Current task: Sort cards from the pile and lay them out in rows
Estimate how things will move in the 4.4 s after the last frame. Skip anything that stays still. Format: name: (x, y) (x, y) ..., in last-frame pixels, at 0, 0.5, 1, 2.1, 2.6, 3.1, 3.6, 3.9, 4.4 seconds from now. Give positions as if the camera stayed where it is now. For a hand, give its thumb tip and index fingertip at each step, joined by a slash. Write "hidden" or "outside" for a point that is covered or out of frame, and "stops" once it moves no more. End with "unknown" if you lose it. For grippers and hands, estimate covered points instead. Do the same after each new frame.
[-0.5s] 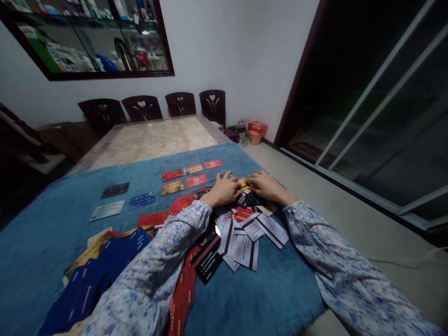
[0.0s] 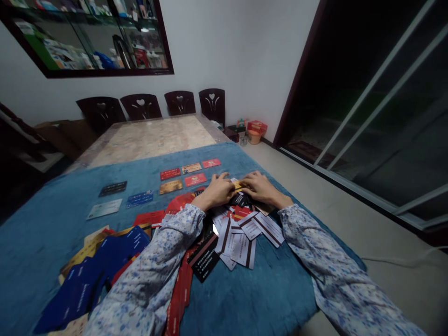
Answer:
gold card with dark stripe: (239, 186) (237, 186) (236, 184) (235, 182) (233, 182) (219, 183) (190, 182) (175, 184) (166, 188)
left hand: (234, 193)/(233, 195) (229, 191)/(229, 195) (225, 184)/(232, 184) (224, 184)/(231, 177) (223, 187)/(226, 179) (210, 190)/(213, 182) (180, 192)/(185, 182) (170, 194)/(173, 183) (162, 197)/(166, 187)
right hand: (241, 189)/(237, 185) (244, 189)/(238, 187) (245, 184)/(239, 181) (241, 188)/(236, 175) (239, 188)/(236, 175) (228, 188)/(224, 176) (201, 186)/(199, 182) (188, 187)/(188, 183) (181, 190)/(180, 185)

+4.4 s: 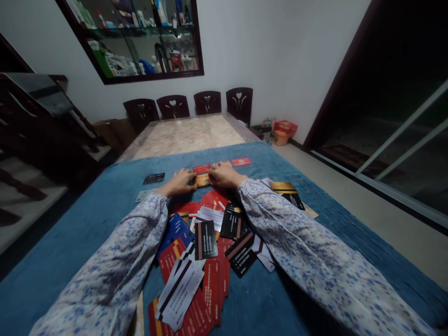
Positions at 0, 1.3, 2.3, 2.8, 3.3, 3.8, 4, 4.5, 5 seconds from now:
left hand: (195, 189)/(197, 180) (194, 188)/(194, 187) (193, 188)/(194, 183) (208, 175)/(210, 179) (232, 178)/(237, 181) (258, 184)/(259, 189) (265, 188)/(268, 189) (276, 193)/(275, 191) (267, 195)/(266, 194)
right hand: (213, 184)/(211, 179) (212, 183)/(210, 180) (213, 182)/(211, 179) (229, 167)/(226, 170) (263, 169)/(260, 172) (287, 179)/(284, 182) (290, 182)/(286, 184) (283, 190)/(279, 187) (278, 194)/(273, 188)

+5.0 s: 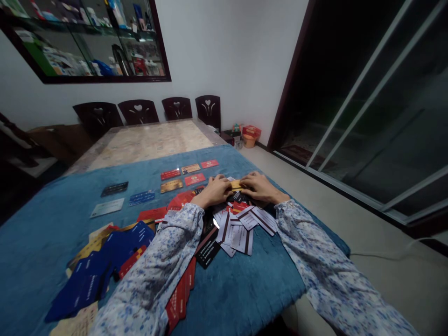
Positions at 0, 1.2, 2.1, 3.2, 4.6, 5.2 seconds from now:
gold card with dark stripe: (237, 186) (237, 184) (234, 181) (233, 184) (181, 185) (169, 185)
left hand: (232, 193)/(231, 192) (226, 183)/(232, 184) (223, 188)/(230, 176) (225, 191)/(225, 185) (171, 194)/(174, 188) (162, 195)/(165, 188)
right hand: (241, 191)/(237, 186) (243, 184)/(238, 182) (242, 186)/(237, 178) (240, 190)/(237, 180) (191, 189)/(190, 182) (182, 190)/(181, 183)

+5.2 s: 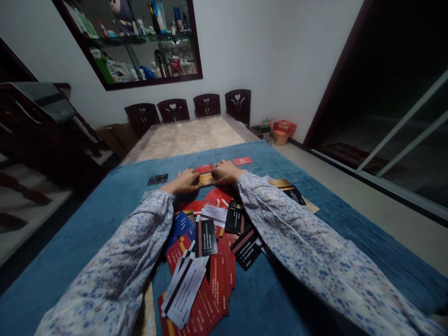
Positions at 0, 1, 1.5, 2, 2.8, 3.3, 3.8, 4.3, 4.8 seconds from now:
left hand: (197, 187)/(199, 181) (196, 188)/(198, 185) (196, 187)/(198, 186) (195, 188)/(198, 186) (199, 183)/(201, 180) (219, 177)/(223, 181) (246, 184)/(249, 188) (262, 188)/(265, 189) (275, 192)/(273, 190)
right hand: (215, 184)/(214, 177) (216, 185)/(214, 180) (215, 185)/(211, 180) (215, 183)/(213, 180) (221, 175)/(219, 172) (245, 168)/(240, 171) (276, 174)/(273, 178) (286, 178)/(282, 179) (283, 189)/(278, 184)

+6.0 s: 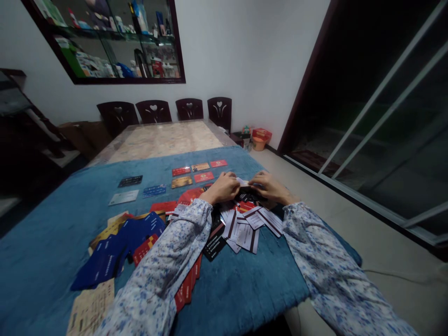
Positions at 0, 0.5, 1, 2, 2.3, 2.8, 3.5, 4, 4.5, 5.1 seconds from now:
gold card with dark stripe: (244, 188) (243, 184) (243, 181) (242, 180) (241, 181) (240, 182) (220, 182) (197, 181) (182, 180) (180, 182)
left hand: (238, 188)/(237, 193) (232, 183)/(238, 186) (228, 184)/(238, 174) (232, 186)/(235, 176) (231, 186)/(234, 179) (231, 188)/(231, 184) (212, 190)/(212, 184) (189, 189)/(189, 185) (176, 189)/(179, 182) (175, 190)/(175, 186)
right hand: (251, 187)/(246, 188) (252, 182)/(246, 181) (252, 184)/(246, 176) (248, 187)/(245, 174) (248, 187)/(246, 175) (246, 189)/(245, 181) (229, 188)/(229, 183) (207, 186)/(206, 181) (193, 185)/(193, 180) (191, 187)/(191, 182)

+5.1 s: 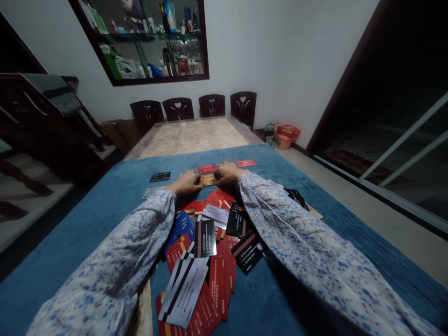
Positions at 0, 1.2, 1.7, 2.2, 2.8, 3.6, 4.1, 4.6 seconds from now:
left hand: (201, 187)/(201, 183) (201, 186)/(199, 185) (201, 186)/(201, 180) (204, 175)/(204, 177) (233, 178)/(229, 183) (260, 190)/(260, 191) (260, 191)/(268, 191) (261, 192)/(266, 191)
right hand: (217, 185)/(217, 180) (218, 184)/(217, 180) (219, 183)/(219, 178) (227, 171)/(225, 171) (255, 172)/(257, 174) (279, 183)/(281, 185) (273, 196)/(278, 192) (275, 198)/(274, 195)

